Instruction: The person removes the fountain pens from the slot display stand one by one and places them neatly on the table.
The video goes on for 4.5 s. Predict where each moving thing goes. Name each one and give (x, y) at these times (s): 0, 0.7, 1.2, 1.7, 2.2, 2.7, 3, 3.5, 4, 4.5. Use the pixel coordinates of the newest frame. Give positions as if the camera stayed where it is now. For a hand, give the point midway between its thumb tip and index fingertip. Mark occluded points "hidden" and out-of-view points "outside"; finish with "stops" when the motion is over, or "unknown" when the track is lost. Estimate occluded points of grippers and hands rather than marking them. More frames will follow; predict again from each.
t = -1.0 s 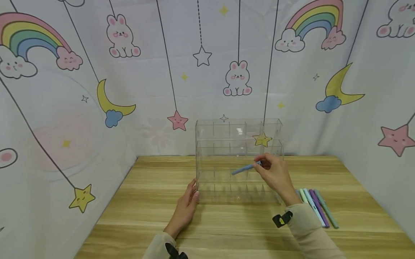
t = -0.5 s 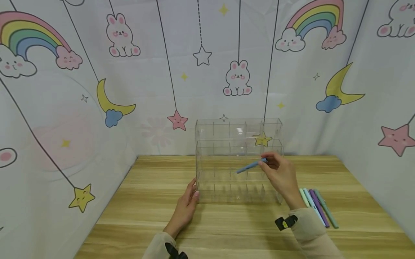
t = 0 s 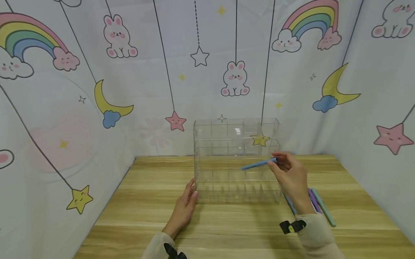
blue fountain pen: (259, 164) (272, 165) (287, 172) (294, 178) (293, 187) (289, 200) (287, 205) stops
right hand: (266, 157) (277, 158) (288, 156) (289, 157) (285, 164) (279, 176) (278, 181) (277, 183) stops

